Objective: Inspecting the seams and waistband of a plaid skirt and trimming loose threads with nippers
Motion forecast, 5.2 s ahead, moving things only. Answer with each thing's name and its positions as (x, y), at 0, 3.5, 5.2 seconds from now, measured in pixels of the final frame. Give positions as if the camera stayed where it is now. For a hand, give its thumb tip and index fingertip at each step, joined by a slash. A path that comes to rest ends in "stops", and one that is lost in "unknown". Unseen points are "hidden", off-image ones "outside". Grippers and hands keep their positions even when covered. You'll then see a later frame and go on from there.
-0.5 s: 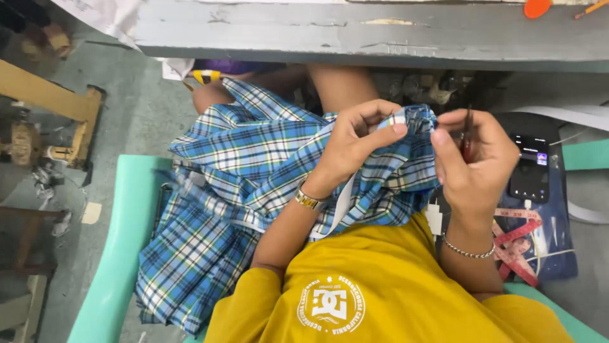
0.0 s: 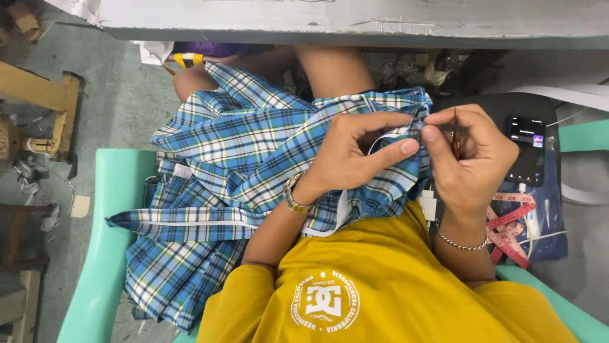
blue plaid skirt: (285, 143) (301, 176) (301, 176)
plaid waistband strip with white lining: (381, 148) (382, 60) (332, 131)
red thread nippers: (456, 136) hidden (456, 96)
left hand: (412, 144)/(412, 121) outside (261, 132)/(247, 136)
right hand: (426, 120)/(432, 120) (538, 115)/(534, 89) (419, 79)/(423, 74)

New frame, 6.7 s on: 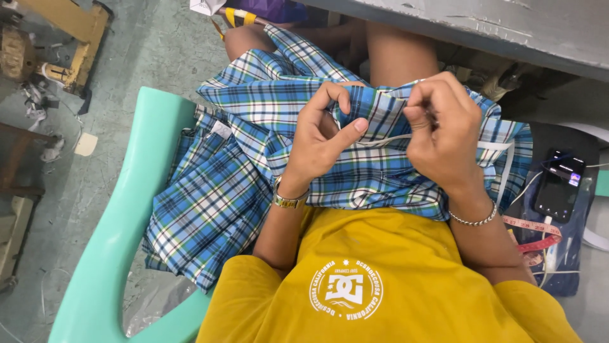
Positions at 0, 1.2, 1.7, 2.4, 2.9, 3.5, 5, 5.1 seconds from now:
plaid waistband strip with white lining: (385, 116) (364, 114) (359, 115) (373, 113) (366, 108) (351, 118) (396, 117) (396, 117)
red thread nippers: hidden (404, 130) (401, 120) (431, 113) (424, 123) (376, 116) hidden outside
left hand: (364, 117)/(346, 112) (360, 118)/(349, 118) (361, 123)/(347, 92) (364, 123)/(351, 100) (364, 123)/(347, 93) (361, 115)/(353, 88) (317, 104)/(314, 101) (314, 103)/(311, 104)
right hand: (404, 96)/(407, 107) (378, 109)/(380, 110) (374, 102)/(377, 102) (400, 90)/(403, 99) (387, 99)/(391, 107) (365, 97)/(355, 99) unknown

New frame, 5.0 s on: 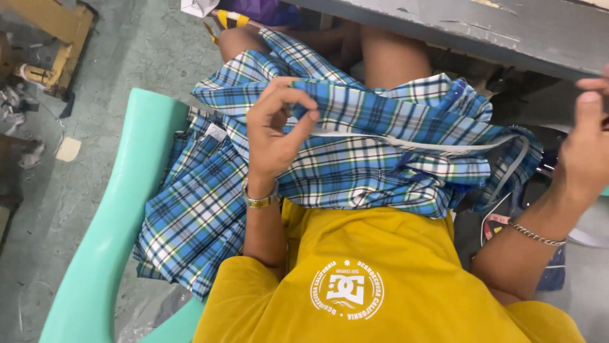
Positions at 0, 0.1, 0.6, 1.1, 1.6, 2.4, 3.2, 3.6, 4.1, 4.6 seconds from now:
plaid waistband strip with white lining: (395, 119) (394, 119) (373, 119) (407, 116) (444, 151) (448, 150) (419, 163) (437, 163) (442, 157) (454, 148)
red thread nippers: hidden (593, 127) (444, 131) (478, 138) (520, 146) (532, 153) hidden hidden hidden outside
left hand: (317, 106)/(314, 104) (313, 106)/(311, 107) (307, 102)/(305, 103) (398, 110)/(398, 82) (439, 141)/(431, 149) (439, 148)/(431, 155) (380, 164)/(388, 155) (398, 165)/(401, 167) (407, 147)/(389, 158) (417, 144)/(396, 164)

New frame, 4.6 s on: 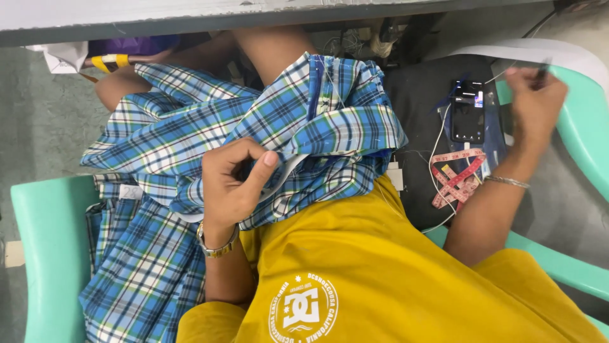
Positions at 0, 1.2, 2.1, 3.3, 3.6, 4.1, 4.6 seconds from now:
plaid waistband strip with white lining: (314, 138) (312, 139) (310, 149) (316, 147) (305, 162) (304, 154) (330, 116)
red thread nippers: (541, 74) (452, 84) (367, 147) (371, 145) (341, 173) (336, 183) (524, 83)
left hand: (272, 151)/(270, 174) (289, 136)/(299, 149) (299, 140)/(315, 150) (309, 143)/(315, 152) (310, 137)/(322, 140) (313, 131)/(322, 135) (315, 117)/(320, 128)
right hand: (507, 69)/(516, 76) (392, 96)/(396, 64) (329, 143)/(332, 133) (338, 138)/(344, 140) (316, 151)/(310, 158) (317, 165)/(308, 167) (514, 67)/(476, 91)

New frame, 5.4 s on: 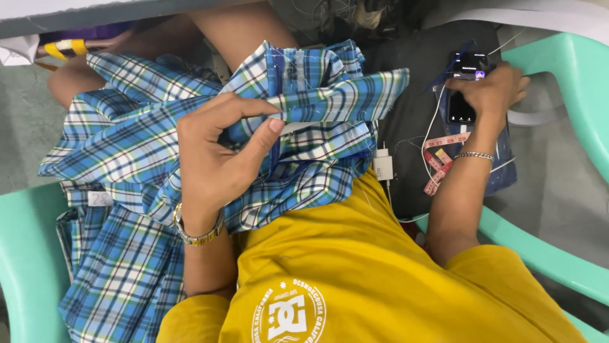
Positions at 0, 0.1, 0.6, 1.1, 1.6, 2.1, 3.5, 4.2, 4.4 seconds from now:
plaid waistband strip with white lining: (314, 105) (314, 104) (283, 138) (298, 142) (270, 119) (229, 182) (259, 172) stops
red thread nippers: hidden hidden hidden hidden (350, 16) (304, 162) (330, 173) (333, 170) (328, 179)
left hand: (281, 116)/(280, 115) (282, 116)/(281, 115) (264, 123)/(266, 154) (255, 164)/(266, 181) (205, 124)/(217, 157) (214, 149)/(239, 165) (254, 158)/(274, 154) (255, 157)/(272, 155) (256, 159)/(273, 163)
right hand: (442, 82)/(486, 76) (442, 82)/(484, 82) (445, 61)/(481, 49) (351, 115)/(339, 102) (349, 46)/(354, 4) (239, 156)/(246, 146) (280, 152)/(283, 151) (287, 149)/(311, 161) (284, 189)/(294, 150)

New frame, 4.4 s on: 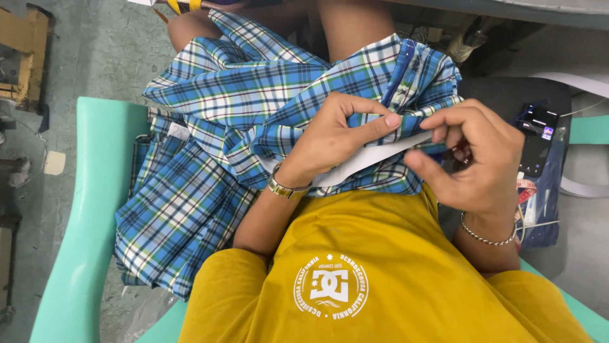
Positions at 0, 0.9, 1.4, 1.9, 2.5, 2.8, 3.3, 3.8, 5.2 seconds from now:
plaid waistband strip with white lining: (395, 135) (385, 137) (387, 137) (388, 137) (389, 142) (407, 131) (380, 146) (399, 137) (383, 147)
red thread nippers: (462, 154) (439, 137) (441, 136) (441, 137) (455, 148) (476, 148) (454, 145) (455, 140) (430, 169)
left hand: (401, 119)/(403, 131) (388, 108)/(343, 136) (391, 109)/(350, 142) (393, 110)/(356, 145) (399, 118)/(388, 150) (399, 126)/(399, 139) (383, 122)/(391, 114) (404, 143)/(394, 143) (403, 156)/(395, 150)
right hand: (418, 152)/(428, 125) (409, 131)/(424, 127) (413, 129)/(429, 125) (413, 130)/(427, 125) (407, 131)/(420, 124) (453, 130)/(448, 140) (422, 123)/(421, 125) (423, 112)/(424, 104) (400, 142)/(405, 143)

